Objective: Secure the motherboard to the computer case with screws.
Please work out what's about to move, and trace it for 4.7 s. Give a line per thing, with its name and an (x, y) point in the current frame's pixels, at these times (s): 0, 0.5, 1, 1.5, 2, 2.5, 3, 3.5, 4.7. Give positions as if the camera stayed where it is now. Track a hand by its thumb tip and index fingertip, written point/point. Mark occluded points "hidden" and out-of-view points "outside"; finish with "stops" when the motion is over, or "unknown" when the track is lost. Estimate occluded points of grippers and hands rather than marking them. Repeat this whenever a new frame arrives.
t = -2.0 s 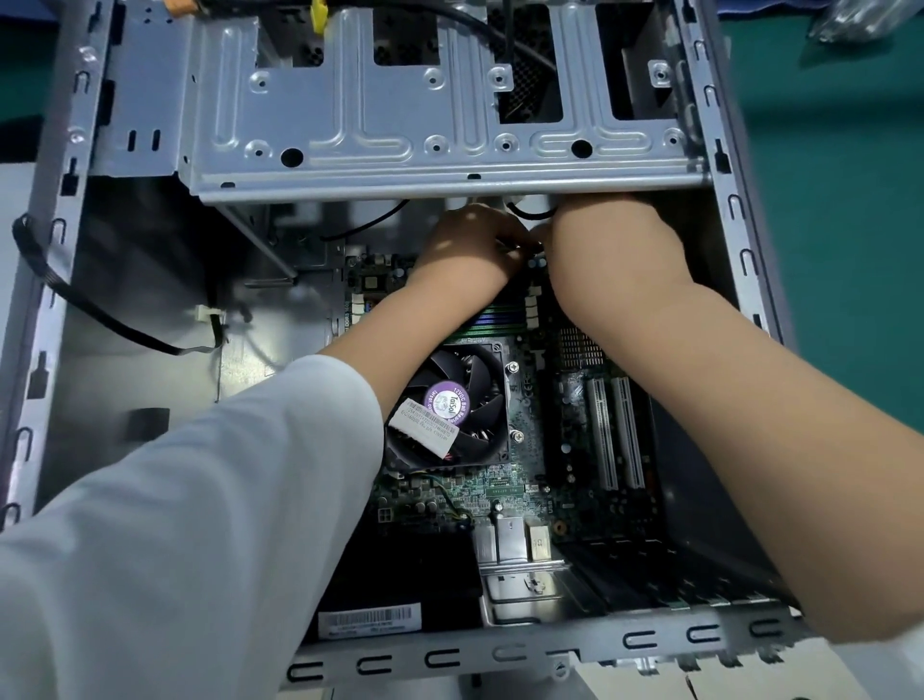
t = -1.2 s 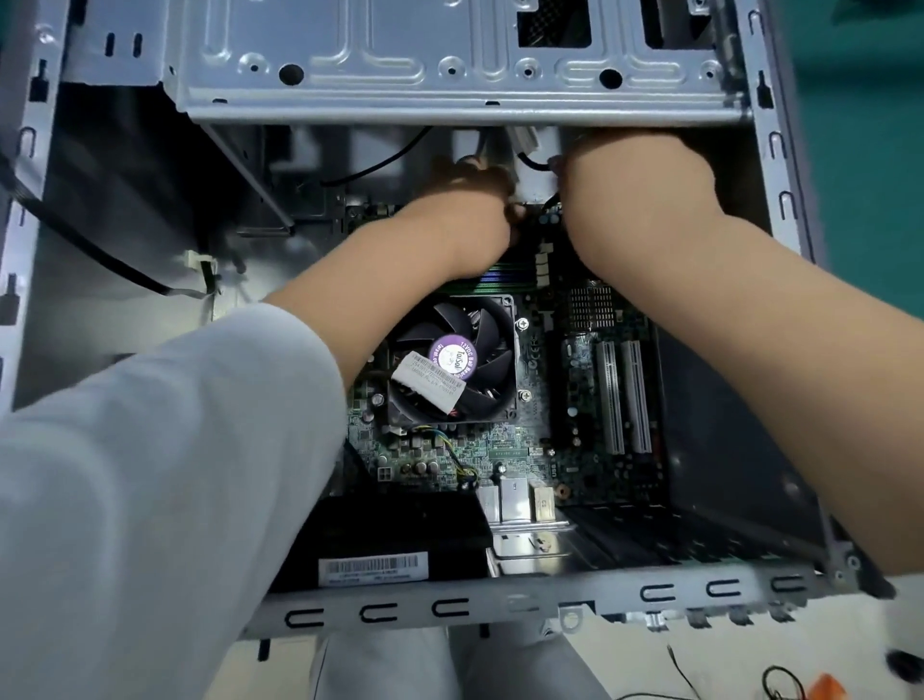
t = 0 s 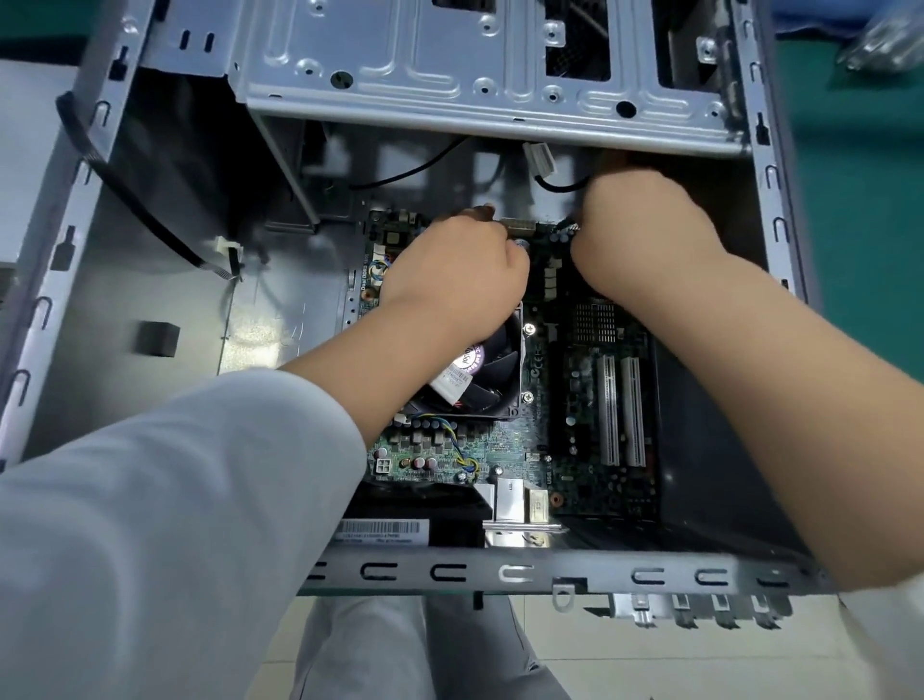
slim silver screwdriver: (564, 225) (562, 225) (562, 223) (538, 209) (494, 186) outside outside outside (323, 1)
left hand: (499, 227)/(486, 266) (501, 230)/(490, 269) (501, 230)/(489, 267) (501, 236)/(492, 260) (417, 224)/(436, 216) outside outside/(28, 20) (131, 102)/(134, 95) (173, 61)/(154, 52)
right hand: (600, 227)/(595, 219) (592, 220)/(588, 204) (592, 211)/(593, 212) (597, 218)/(595, 225) (450, 181)/(457, 207) outside outside outside outside

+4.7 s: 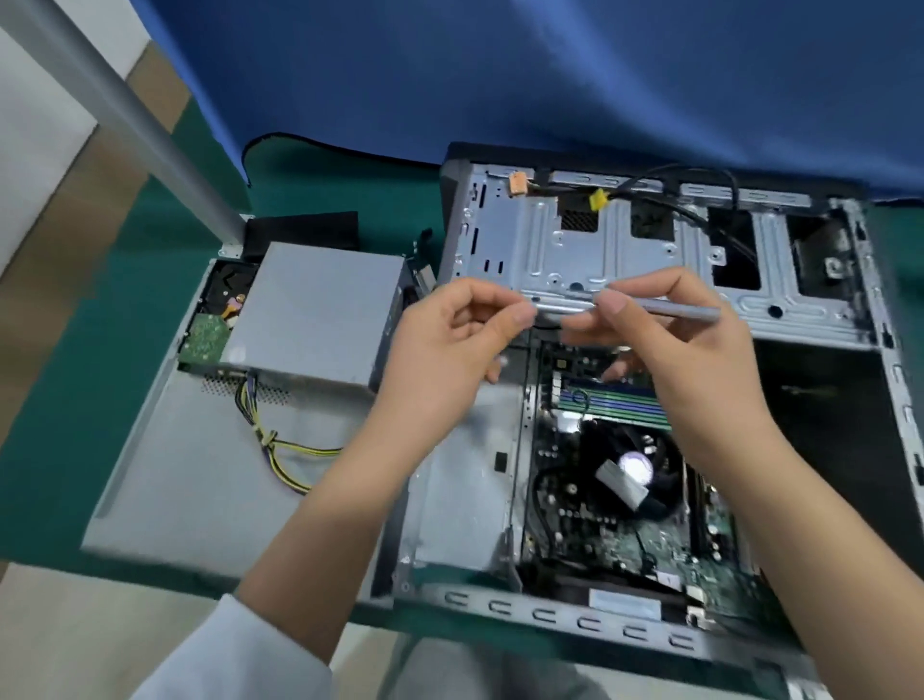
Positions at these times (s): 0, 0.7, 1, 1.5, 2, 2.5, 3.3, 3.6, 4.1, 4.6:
slim silver screwdriver: (635, 305) (675, 387) (669, 387) (662, 393) (671, 386) (568, 389) (558, 387) stops
left hand: (526, 310)/(524, 311) (565, 375)/(573, 378) (567, 377)/(573, 383) (561, 376)/(567, 381) (539, 361)/(555, 379) (541, 471)/(534, 460) (540, 476)/(535, 467) (545, 478)/(533, 475) stops
right hand: (599, 294)/(613, 298) (662, 370)/(665, 381) (652, 375)/(658, 387) (648, 386)/(651, 392) (651, 382)/(651, 379) (553, 394)/(552, 391) (544, 392)/(544, 385) (544, 394)/(542, 386) (556, 395)/(545, 389) (558, 379)/(569, 383)

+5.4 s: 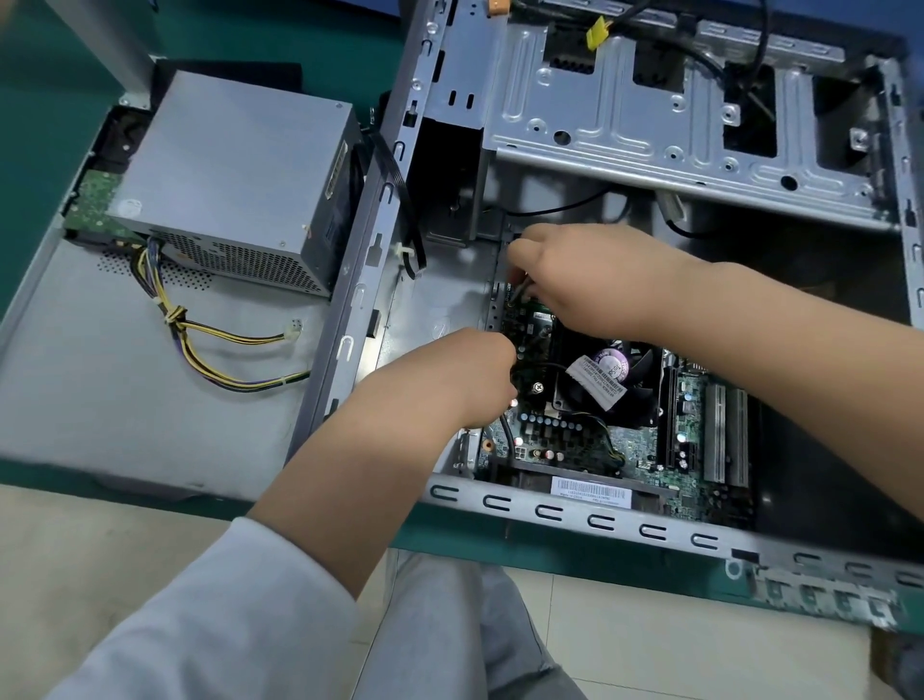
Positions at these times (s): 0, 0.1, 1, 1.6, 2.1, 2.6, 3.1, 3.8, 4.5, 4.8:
left hand: (510, 379)/(499, 366) (512, 377)/(501, 367) (511, 378)/(498, 371) (512, 377)/(499, 369) (507, 377)/(495, 377) (509, 379)/(497, 378) (510, 379)/(499, 381) (486, 376)/(492, 379) (507, 378)/(494, 383) (500, 378)/(495, 381)
right hand: (541, 279)/(525, 265) (546, 277)/(530, 263) (538, 266)/(544, 257) (540, 259)/(546, 263) (548, 265)/(545, 255) (556, 265)/(540, 246) (548, 262)/(550, 276) (548, 262)/(540, 255) (558, 264)/(561, 287) (556, 265)/(541, 251)

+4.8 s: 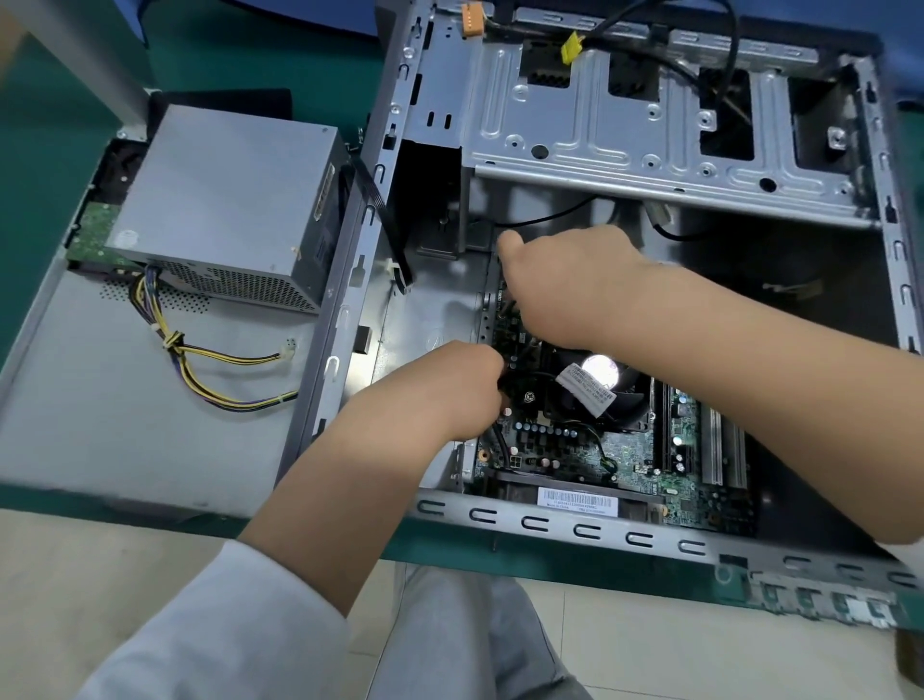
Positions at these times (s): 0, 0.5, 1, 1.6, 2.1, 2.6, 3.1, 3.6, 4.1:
slim silver screwdriver: hidden hidden hidden (561, 222) outside (433, 4) (431, 4) (432, 3) (442, 10)
left hand: (493, 388)/(489, 390) (504, 386)/(492, 384) (489, 386)/(490, 385) (504, 258)/(523, 264) (368, 50)/(398, 6) (283, 100)/(295, 104) (289, 130)/(312, 142) (305, 146)/(308, 149) (318, 53)/(335, 39)
right hand: (542, 275)/(526, 262) (531, 283)/(527, 290) (533, 281)/(534, 296) (541, 205)/(571, 215) outside outside/(406, 1) outside/(405, 5) outside/(406, 6) outside

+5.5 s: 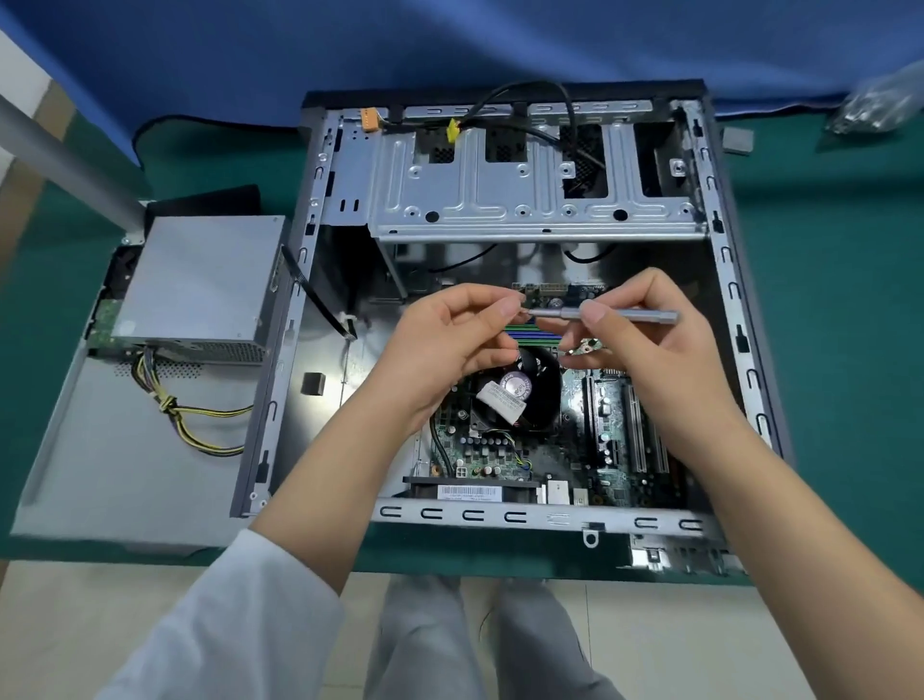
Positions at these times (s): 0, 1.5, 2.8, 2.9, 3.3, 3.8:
slim silver screwdriver: (603, 313) (608, 339) (599, 332) stops
small metal screw: (524, 312) (581, 360) hidden hidden hidden hidden
left hand: (511, 308)/(518, 301) (480, 363)/(503, 325) (469, 368)/(505, 324) stops
right hand: (580, 306)/(596, 319) (607, 327)/(603, 324) (615, 326)/(610, 321) (608, 323)/(612, 321) (613, 318)/(612, 300) (613, 318)/(591, 309)

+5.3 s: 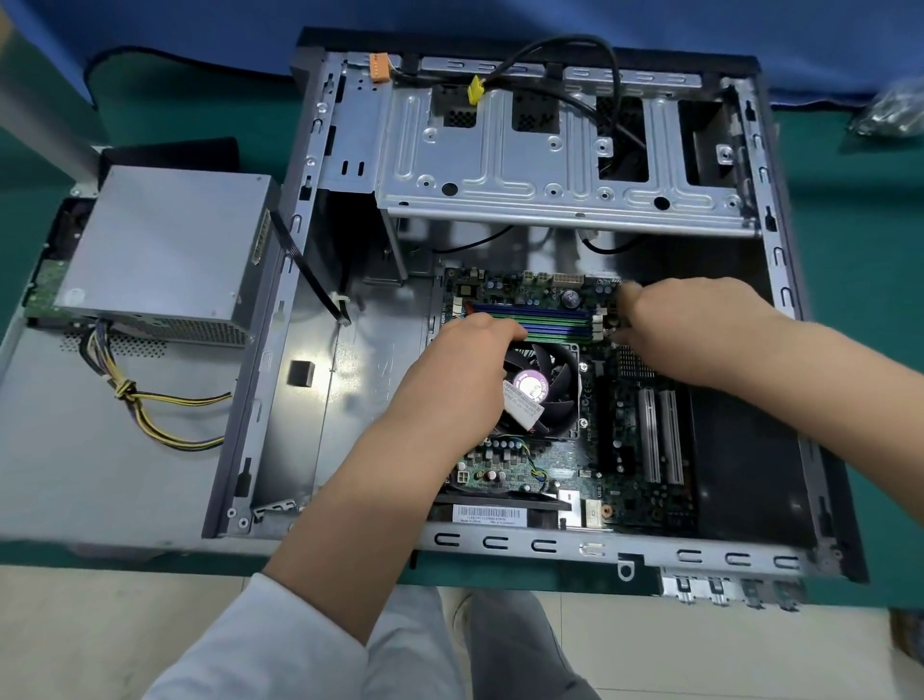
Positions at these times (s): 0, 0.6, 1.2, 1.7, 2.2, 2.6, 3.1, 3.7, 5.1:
slim silver screwdriver: hidden hidden hidden hidden hidden (618, 332) (467, 140) (330, 52) (327, 48)
left hand: (483, 362)/(522, 313) (481, 363)/(521, 313) (490, 359)/(522, 313) (493, 359)/(522, 313) (495, 361)/(522, 315) (506, 353)/(524, 313) (422, 218)/(446, 226) (204, 141)/(225, 134) (238, 135)/(234, 132)
right hand: (617, 316)/(634, 307) (627, 316)/(631, 307) (620, 311)/(641, 303) (632, 318)/(614, 299) (622, 317)/(646, 331) (621, 308)/(648, 328) (424, 128)/(447, 162) (281, 20)/(285, 41) (292, 20)/(274, 32)

